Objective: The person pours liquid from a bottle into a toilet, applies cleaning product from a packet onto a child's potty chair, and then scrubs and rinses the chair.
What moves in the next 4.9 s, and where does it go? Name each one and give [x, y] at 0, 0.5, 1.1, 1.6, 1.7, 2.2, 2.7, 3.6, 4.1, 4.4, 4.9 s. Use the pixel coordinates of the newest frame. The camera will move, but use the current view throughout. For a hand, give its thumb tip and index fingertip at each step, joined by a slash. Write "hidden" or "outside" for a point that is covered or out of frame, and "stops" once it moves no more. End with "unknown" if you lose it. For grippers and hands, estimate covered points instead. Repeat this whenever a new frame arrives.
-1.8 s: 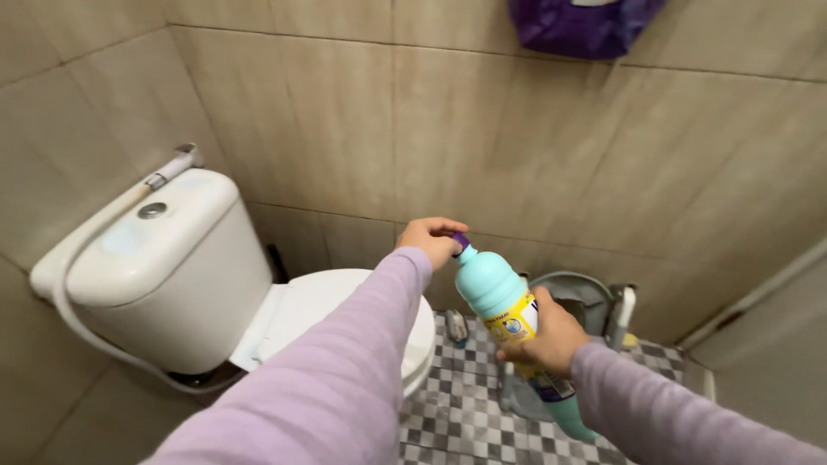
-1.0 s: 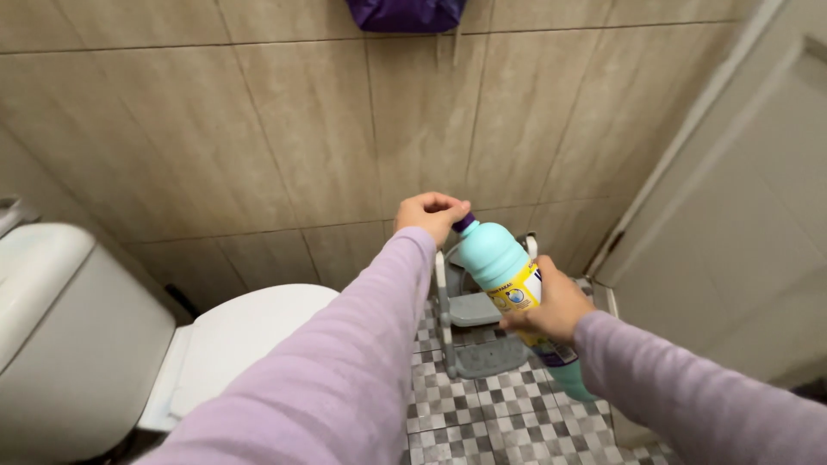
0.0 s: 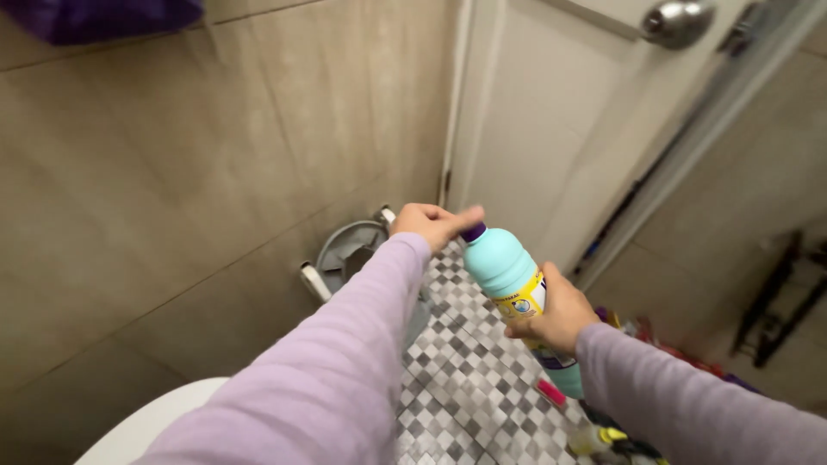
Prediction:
turquoise bottle with purple cap: [526, 307] [635, 358] [746, 385] [763, 421] [760, 425] [714, 419] outside [710, 438] hidden hidden hidden
left hand: [472, 218]/[455, 230] [615, 285]/[587, 273] [715, 388]/[708, 352] [777, 428]/[756, 398] [754, 413]/[733, 388] [658, 404]/[654, 383] [677, 458]/[674, 421] [687, 365]/[680, 326] [509, 278]/[489, 256] [432, 257]/[410, 245] [387, 237]/[364, 234]
right hand: [509, 332]/[532, 282] [607, 384]/[639, 334] [694, 386]/[716, 351] [756, 426]/[779, 414] [755, 427]/[785, 421] [716, 427]/[744, 433] outside [703, 362]/[725, 347] [541, 274]/[542, 258] [467, 241]/[465, 232] [419, 223]/[419, 216]

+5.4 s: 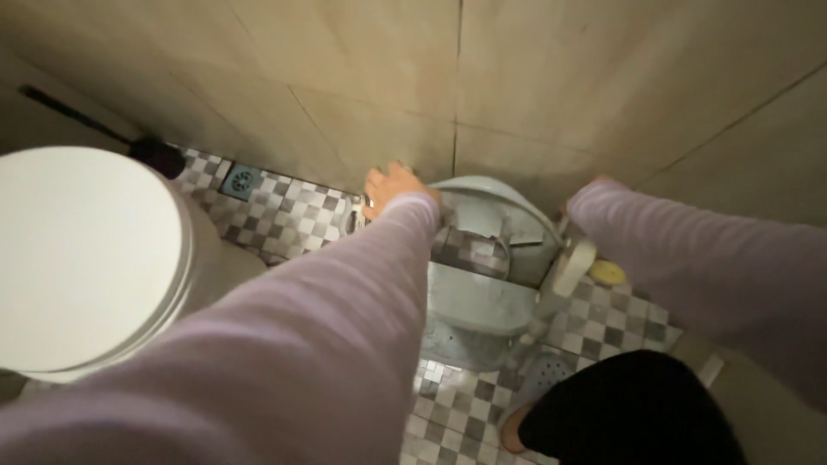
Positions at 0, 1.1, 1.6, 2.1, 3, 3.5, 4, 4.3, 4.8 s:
gray potty chair with steps: [476, 274] [422, 282] [342, 256] [242, 285] [154, 253] [129, 265] [181, 293] [161, 287] [156, 280]
left hand: [431, 191]/[401, 166] [323, 269]/[304, 271] [270, 324]/[254, 316] [195, 377]/[176, 366] [100, 342]/[78, 349] [87, 343]/[75, 350] [139, 375]/[131, 386] [127, 371]/[114, 382] [115, 348]/[102, 361]
right hand: [579, 228]/[574, 218] [500, 243]/[509, 227] [448, 211]/[442, 168] [343, 198]/[335, 169] [244, 142]/[254, 136] [200, 159]/[222, 152] [219, 173]/[240, 162] [206, 166]/[222, 154] [198, 149]/[208, 128]

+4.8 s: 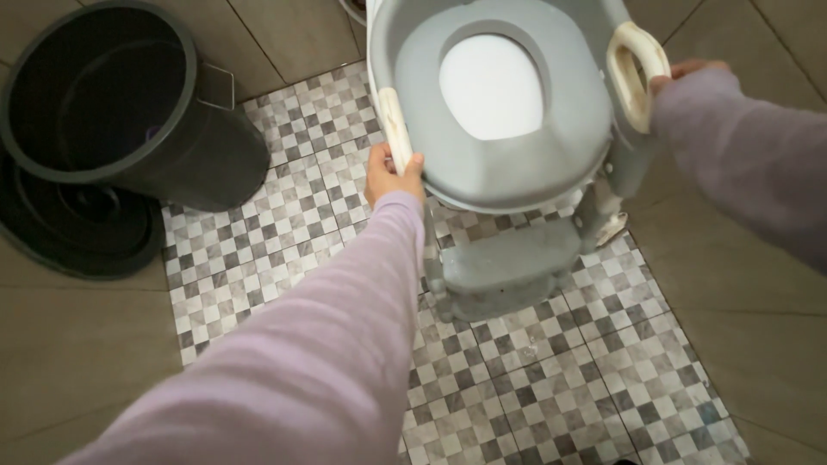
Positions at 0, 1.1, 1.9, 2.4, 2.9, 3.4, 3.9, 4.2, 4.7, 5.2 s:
gray potty chair with steps: [501, 145] [524, 197] stops
left hand: [419, 158]/[399, 155] [547, 144]/[475, 57] unknown
right hand: [651, 85]/[674, 77] [710, 147]/outside unknown

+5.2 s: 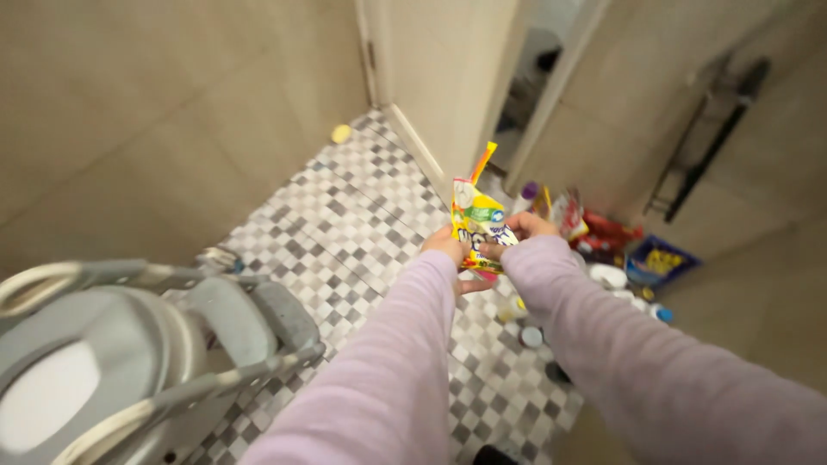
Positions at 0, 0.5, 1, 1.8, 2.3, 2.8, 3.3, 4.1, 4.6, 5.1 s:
yellow cleaning product packet: [479, 226] [266, 194] outside outside outside outside hidden hidden outside outside
left hand: [471, 248]/[471, 220] [308, 173]/[315, 180] outside outside outside outside outside unknown
right hand: [482, 249]/[496, 232] [322, 207]/[324, 177] outside outside outside outside outside outside outside outside

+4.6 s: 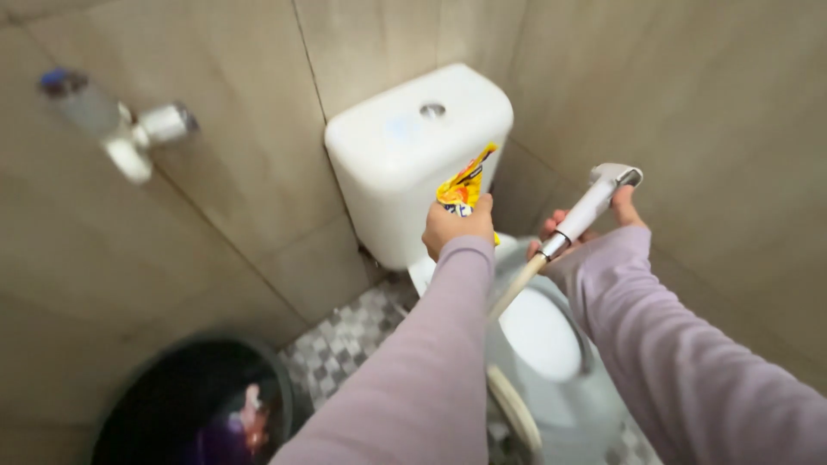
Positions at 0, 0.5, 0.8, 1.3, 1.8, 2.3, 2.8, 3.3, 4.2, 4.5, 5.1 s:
yellow cleaning product packet: [463, 194] [481, 354] [478, 369] [515, 426] outside outside [444, 390] [310, 267] [369, 95] [379, 90] [392, 92]
white bidet sprayer with hose: [588, 208] [614, 371] [599, 405] outside outside outside [571, 427] [425, 228] [469, 72] stops
left hand: [486, 199]/[456, 208] [515, 374]/[472, 366] [508, 392]/[463, 381] [550, 461]/[501, 439] outside outside [477, 414]/[435, 403] [339, 277]/[314, 283] [379, 101]/[361, 110] [389, 99]/[369, 107] [409, 92]/[383, 108]
right hand: [611, 204]/[568, 215] [646, 341]/[586, 365] [632, 372]/[572, 396] outside/[686, 464] outside outside [620, 401]/[549, 413] [461, 189]/[414, 222] [443, 74]/[437, 85] [451, 82]/[450, 89] [447, 79]/[449, 88]

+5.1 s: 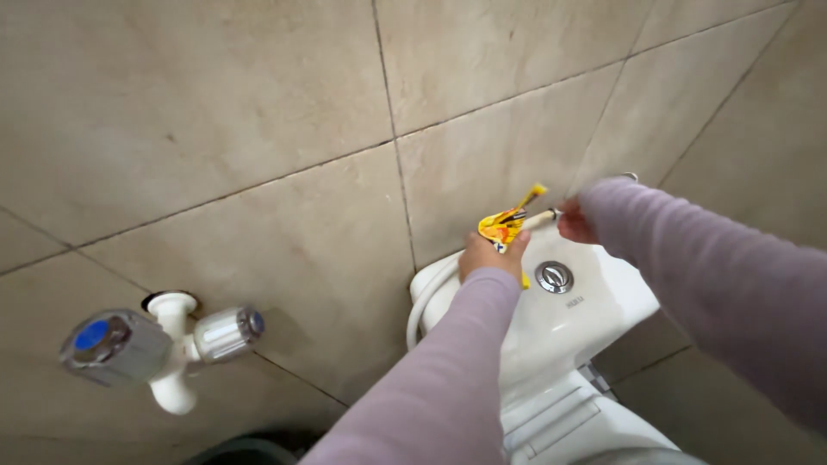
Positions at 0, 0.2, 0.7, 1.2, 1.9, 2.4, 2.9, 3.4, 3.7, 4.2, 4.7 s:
yellow cleaning product packet: [504, 231] [529, 248] outside outside outside outside outside outside outside outside outside
left hand: [527, 237]/[489, 244] [536, 249]/[529, 260] outside outside outside outside outside outside outside outside outside
right hand: [566, 205]/[566, 212] [576, 247]/[568, 237] outside outside outside [826, 454]/outside outside outside outside outside outside

